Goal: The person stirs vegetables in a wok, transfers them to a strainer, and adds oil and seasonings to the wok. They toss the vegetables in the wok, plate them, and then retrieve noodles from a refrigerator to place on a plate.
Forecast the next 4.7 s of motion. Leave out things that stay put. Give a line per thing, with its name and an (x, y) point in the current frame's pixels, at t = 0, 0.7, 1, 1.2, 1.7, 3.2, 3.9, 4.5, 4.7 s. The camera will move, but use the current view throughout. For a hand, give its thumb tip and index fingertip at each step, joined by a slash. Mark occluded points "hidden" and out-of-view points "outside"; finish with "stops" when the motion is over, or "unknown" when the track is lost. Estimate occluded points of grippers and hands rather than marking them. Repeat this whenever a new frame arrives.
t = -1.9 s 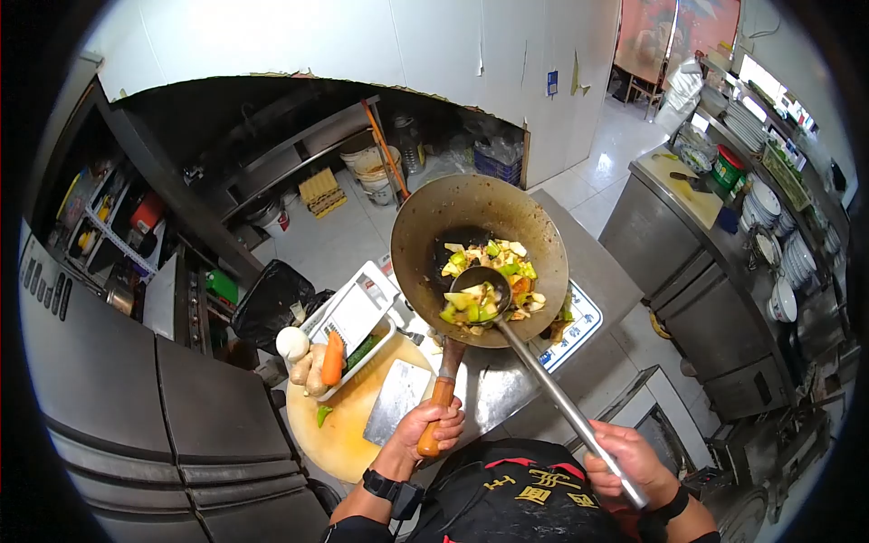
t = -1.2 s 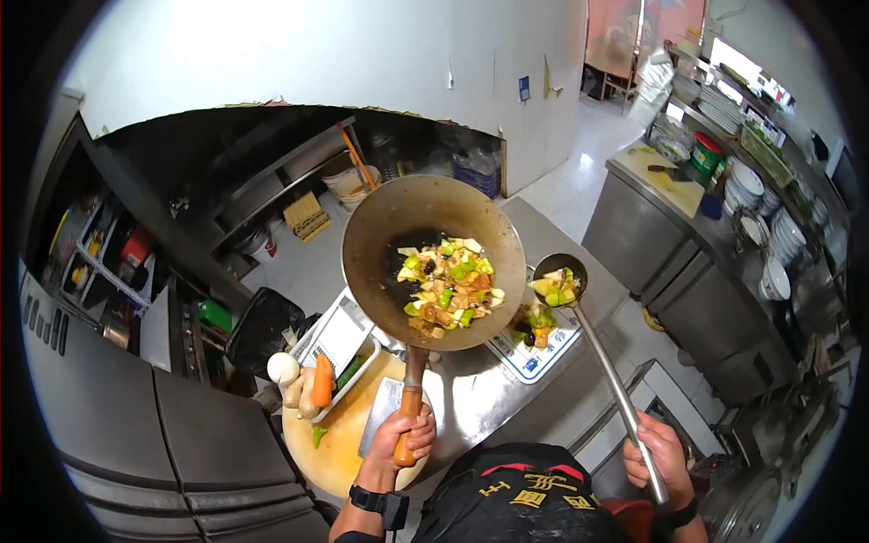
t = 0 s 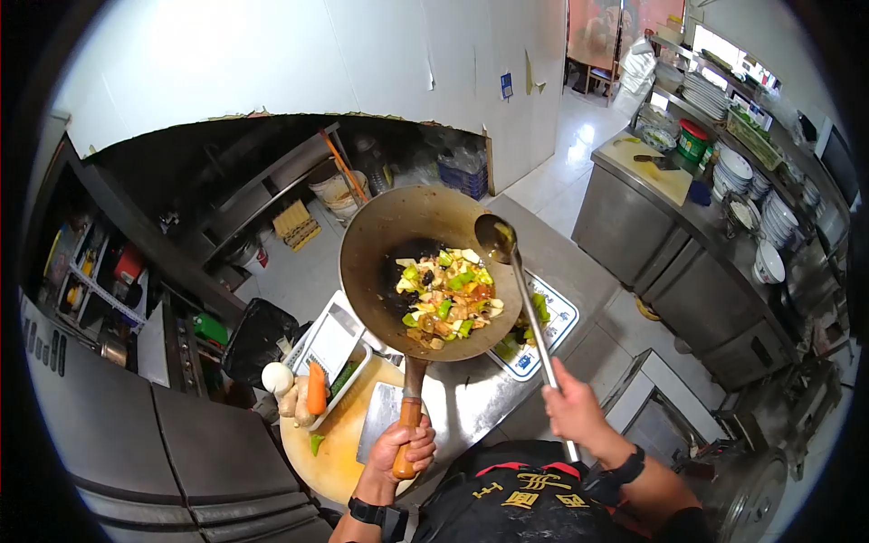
wok with wooden handle: (430, 274) (422, 277) (401, 269) (398, 266) (403, 267) (456, 267) (470, 265) (443, 246) (446, 254)
long steel ladle: (535, 333) (527, 364) (584, 362) (571, 375) (576, 377) (560, 314) (568, 337) (590, 335) (566, 320)
stir-fried vegetables and meat: (448, 295) (436, 294) (419, 292) (416, 289) (420, 291) (476, 289) (488, 301) (510, 306) (515, 313)
left hand: (418, 430)/(423, 425) (410, 429)/(415, 425) (397, 420)/(402, 415) (391, 415)/(395, 412) (393, 415)/(398, 411) (464, 426)/(461, 420) (490, 437)/(484, 430) (481, 424)/(472, 418) (490, 434)/(481, 425)
right hand: (546, 391)/(552, 360) (583, 401)/(550, 390) (624, 417)/(605, 401) (599, 428)/(589, 407) (596, 434)/(595, 409) (605, 381)/(603, 351) (617, 407)/(615, 377) (633, 407)/(632, 379) (611, 390)/(611, 359)

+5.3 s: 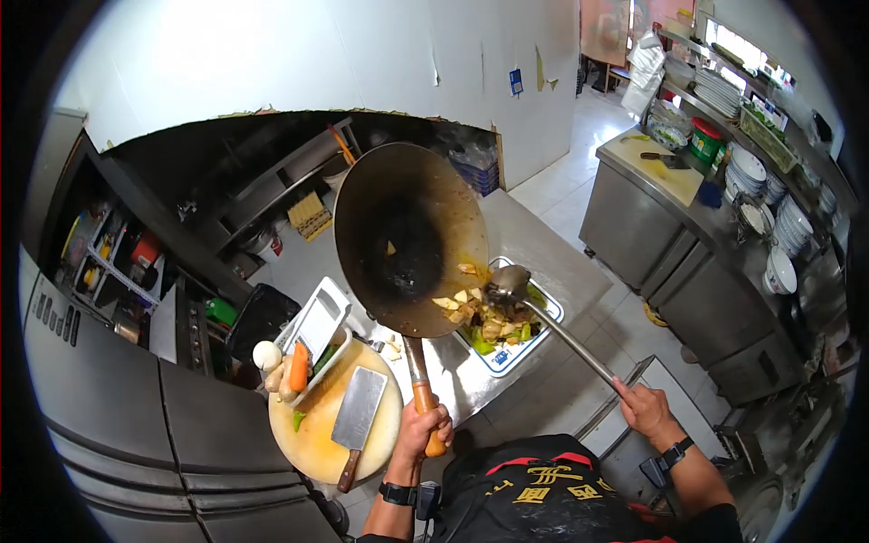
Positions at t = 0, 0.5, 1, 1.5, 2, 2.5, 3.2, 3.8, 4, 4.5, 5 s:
wok with wooden handle: (411, 242) (396, 248) (409, 257) (401, 261) (557, 333) outside hidden hidden hidden hidden hidden
long steel ladle: (563, 337) (561, 338) (471, 321) (584, 342) (585, 453) hidden hidden hidden hidden hidden hidden
left hand: (444, 413)/(436, 407) (425, 394)/(424, 392) (422, 432)/(425, 427) (414, 436)/(415, 429) (441, 477)/(451, 475) outside unknown
right hand: (624, 401)/(616, 380) (624, 397)/(614, 377) (544, 380)/(531, 359) (637, 404)/(632, 382) (572, 532)/(567, 509) outside unknown

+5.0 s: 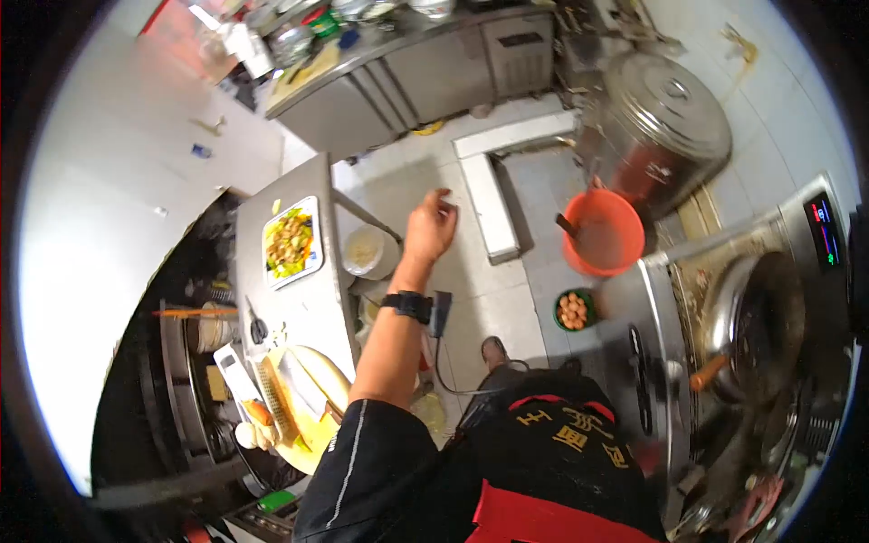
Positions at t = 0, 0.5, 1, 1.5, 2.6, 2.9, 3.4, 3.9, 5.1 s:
round white plate: hidden hidden hidden hidden hidden hidden (355, 330) (310, 368) (299, 385)
steel refrigerator door: (315, 539) (315, 539) (315, 539) (315, 539) (315, 539) (315, 539) (315, 539) (316, 539) (341, 495)
left hand: (457, 214)/(450, 199) (325, 317)/(319, 313) (317, 323)/(299, 326) (313, 314)/(288, 316) (301, 316)/(291, 318) (303, 321)/(292, 324) outside outside (367, 536)/(369, 535)
right hand: (647, 444)/(642, 445) (758, 352)/(754, 344) (432, 195)/(429, 197) (370, 250)/(371, 249) (376, 241)/(378, 242) (354, 233)/(356, 235) (343, 292)/(348, 289) (327, 348)/(326, 346) (245, 442)/(244, 426)

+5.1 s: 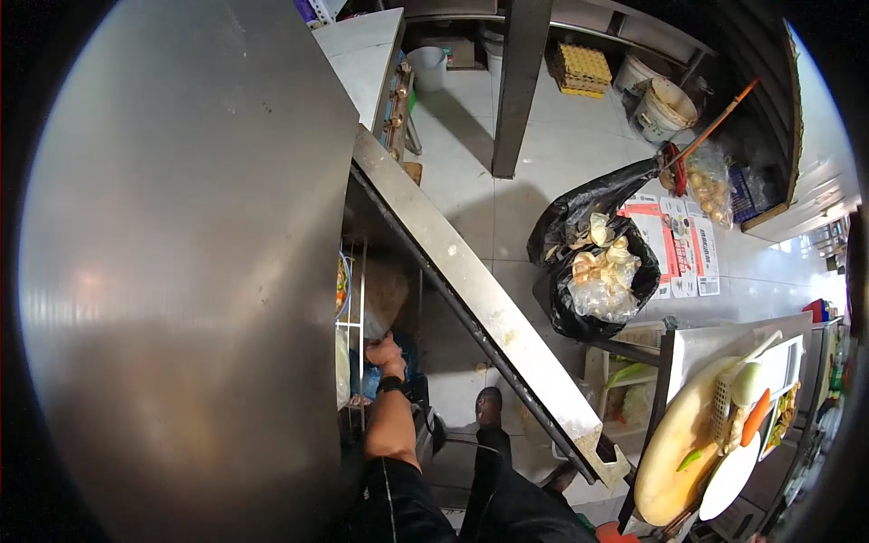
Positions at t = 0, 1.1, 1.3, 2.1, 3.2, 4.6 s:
steel refrigerator door: (475, 305) (503, 445) (512, 477) stops
clear plastic bag of noodles: (383, 299) outside hidden hidden outside hidden
right hand: (760, 529)/(765, 523) outside outside unknown

